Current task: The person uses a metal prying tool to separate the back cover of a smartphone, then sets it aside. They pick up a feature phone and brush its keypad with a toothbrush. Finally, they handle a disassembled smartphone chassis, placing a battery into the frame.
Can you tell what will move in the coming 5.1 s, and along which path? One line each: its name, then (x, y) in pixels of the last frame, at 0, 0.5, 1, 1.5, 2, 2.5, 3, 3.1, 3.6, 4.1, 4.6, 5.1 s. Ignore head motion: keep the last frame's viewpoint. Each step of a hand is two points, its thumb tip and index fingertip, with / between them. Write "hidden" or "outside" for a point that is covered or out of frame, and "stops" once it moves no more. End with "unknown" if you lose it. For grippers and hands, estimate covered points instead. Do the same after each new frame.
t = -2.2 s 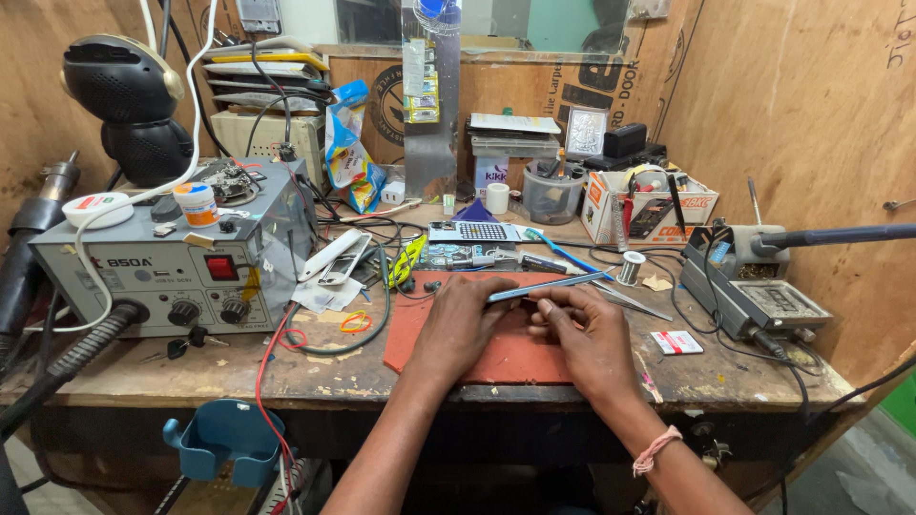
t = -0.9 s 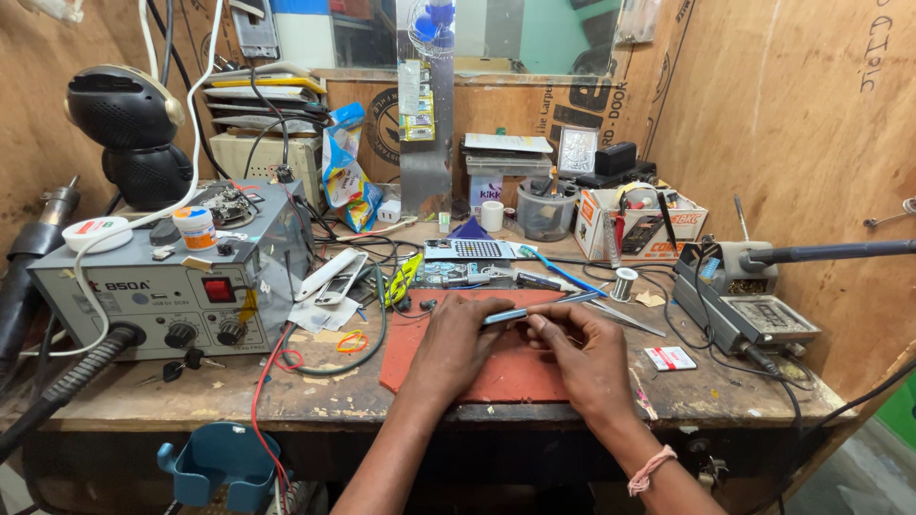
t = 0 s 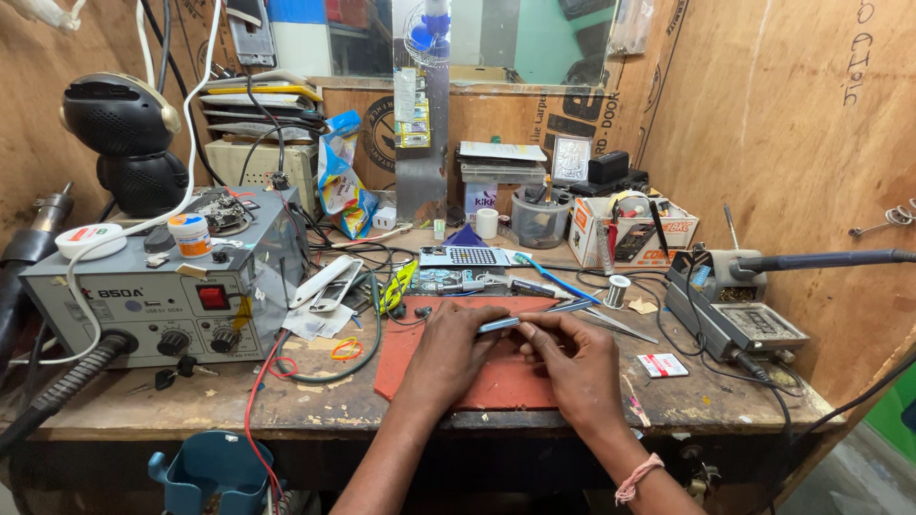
right hand: (527, 330)/(520, 320) (524, 331)/(518, 318) (521, 332)/(515, 321) (526, 329)/(524, 311) (524, 332)/(520, 316) (522, 342)/(514, 324) (528, 360)/(514, 321) (530, 356)/(516, 319) (524, 355)/(514, 320) (527, 329)/(520, 320) stops

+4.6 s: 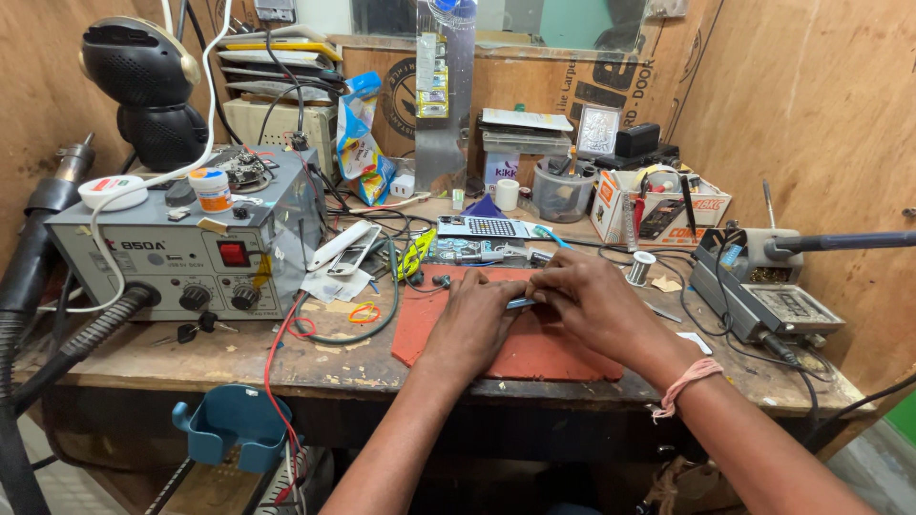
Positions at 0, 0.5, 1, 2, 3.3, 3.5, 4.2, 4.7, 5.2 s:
blue smartphone with black screen: (558, 295) (558, 295) (559, 293) (561, 291) (560, 289) (560, 291) (540, 269) stops
left hand: (520, 309)/(524, 290) (521, 313)/(528, 289) (520, 308)/(526, 289) (520, 308)/(528, 288) (514, 310)/(527, 284) (517, 310)/(528, 289) (508, 288)/(515, 268) stops
right hand: (544, 297)/(531, 286) (543, 297)/(531, 284) (542, 308)/(535, 291) (551, 314)/(535, 290) (538, 318)/(526, 287) (536, 302)/(522, 289) (599, 294)/(585, 290) (575, 303)/(563, 278) (564, 313)/(556, 279)

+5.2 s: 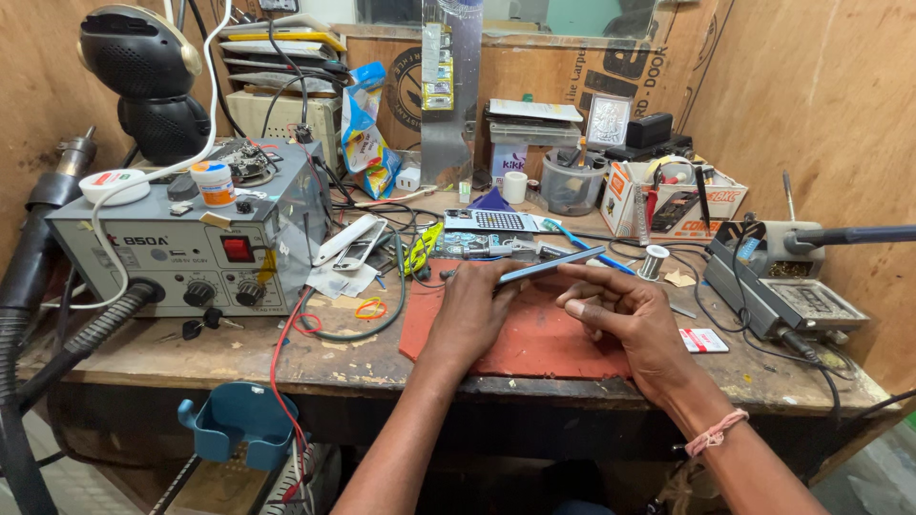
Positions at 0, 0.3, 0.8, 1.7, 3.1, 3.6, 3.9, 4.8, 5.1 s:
blue smartphone with black screen: (552, 265) (551, 266) (552, 268) (595, 273) (556, 304) stops
left hand: (523, 282)/(525, 268) (523, 283)/(526, 267) (523, 284)/(526, 265) (517, 295)/(534, 254) (495, 263)/(515, 292) (497, 262)/(518, 289) (492, 266)/(515, 289) (493, 265)/(508, 284) (496, 282)/(508, 282)
right hand: (573, 308)/(565, 273) (570, 313)/(562, 271) (564, 315)/(562, 267) (613, 257)/(594, 243) (533, 334)/(534, 258) (531, 331)/(532, 263) (533, 331)/(528, 259) (531, 340)/(524, 264) (532, 333)/(525, 254)

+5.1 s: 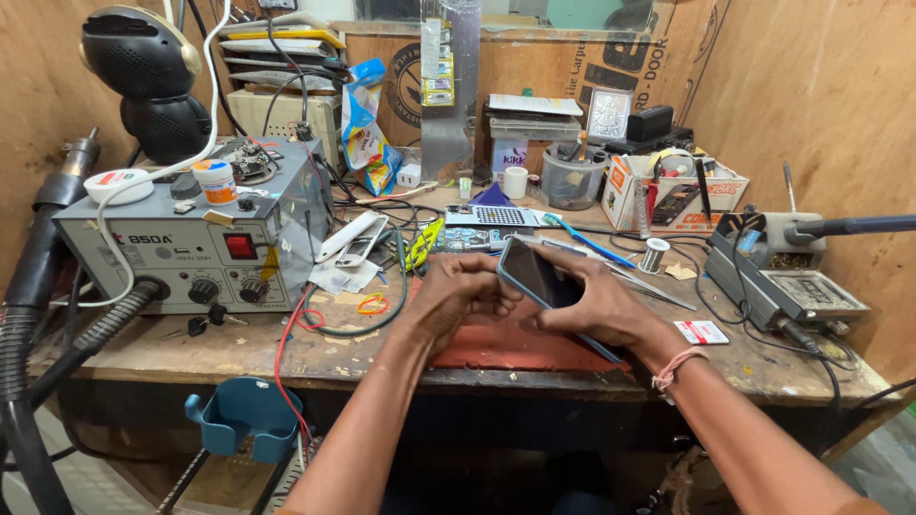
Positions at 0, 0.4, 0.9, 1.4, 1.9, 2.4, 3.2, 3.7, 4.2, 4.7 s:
blue smartphone with black screen: (558, 296) (544, 305) (489, 226) (476, 229) (458, 221) (475, 232) (521, 274) stops
left hand: (497, 277)/(509, 277) (505, 262)/(509, 286) (465, 236)/(478, 245) (459, 234)/(476, 241) (441, 234)/(457, 238) (459, 240)/(471, 243) (497, 270)/(483, 256) (588, 332)/(598, 313) (658, 454)/(682, 437) (512, 301)/(526, 278)
right hand: (533, 327)/(526, 249) (528, 334)/(515, 257) (678, 231)/(639, 239) (598, 304)/(609, 298) (598, 307)/(607, 304) (611, 302)/(612, 302) (616, 292)/(636, 301) (622, 279)/(638, 277) stops

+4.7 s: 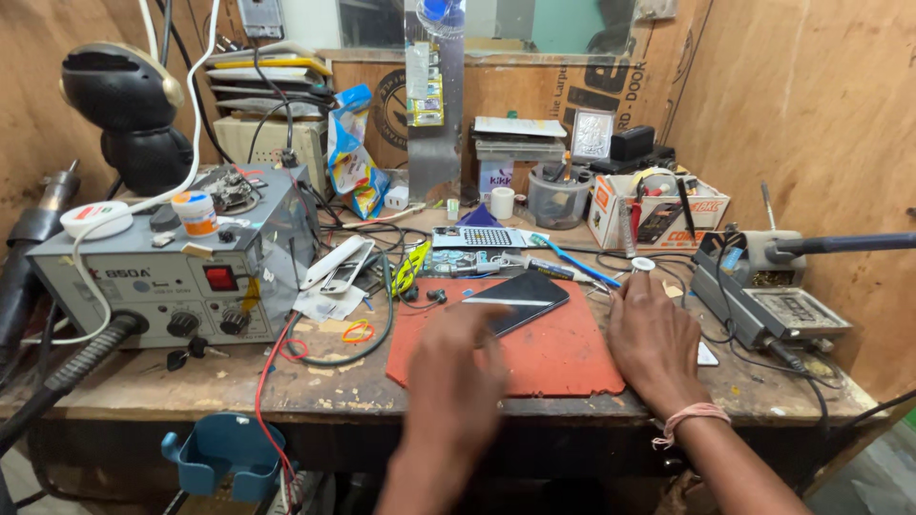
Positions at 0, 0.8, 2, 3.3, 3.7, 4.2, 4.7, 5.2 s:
blue smartphone with black screen: (514, 303) (526, 310) (525, 318) (525, 318) (525, 318) (525, 318) (533, 309) (529, 285)
white feature phone keypad housing: (346, 269) (346, 269) (346, 269) (510, 303) (481, 289) (497, 290) (529, 317) (527, 316)
left hand: (499, 325)/(513, 301) (533, 337)/(521, 304) (439, 271)/(432, 242) (467, 297)/(486, 282) (461, 274)/(455, 251) (479, 271)/(471, 247) (520, 290)/(505, 277) (513, 289)/(497, 279)
right hand: (611, 296)/(629, 296) (613, 298)/(626, 299) (611, 295)/(626, 295) (571, 308)/(575, 282) (580, 292)/(587, 263) (619, 294)/(607, 280) (615, 297)/(598, 267) (612, 277)/(598, 265)

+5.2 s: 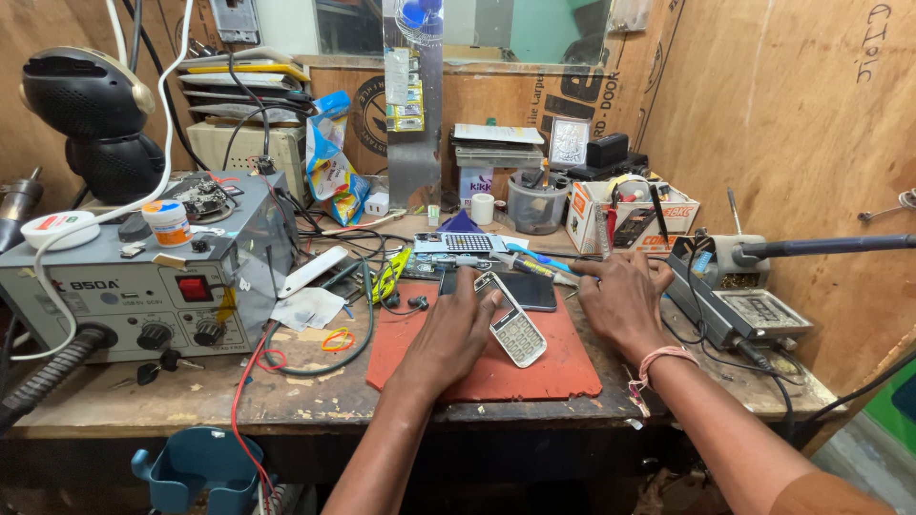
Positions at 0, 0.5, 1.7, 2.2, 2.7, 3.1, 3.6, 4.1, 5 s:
white feature phone keypad housing: (508, 320) (481, 302) (465, 280) (474, 285) (447, 271) (478, 297) (449, 271) (461, 276) (447, 273)
blue toothbrush: (552, 265) (558, 269) (537, 279) (528, 285) (528, 287) (506, 307) (535, 292) (525, 299) (540, 288)
left hand: (494, 294)/(478, 285) (465, 278)/(460, 286) (432, 274)/(448, 257) (443, 276)/(461, 263) (417, 262)/(428, 254) (449, 279)/(466, 271) (418, 265)/(431, 255) (428, 270)/(444, 263) (423, 264)/(434, 260)
right hand: (590, 280)/(577, 269) (587, 300)/(574, 278) (560, 280)/(577, 287) (550, 286)/(564, 305) (547, 289)/(561, 305) (526, 307)/(540, 320) (556, 287)/(570, 301) (546, 294)/(562, 308) (559, 284)/(572, 305)

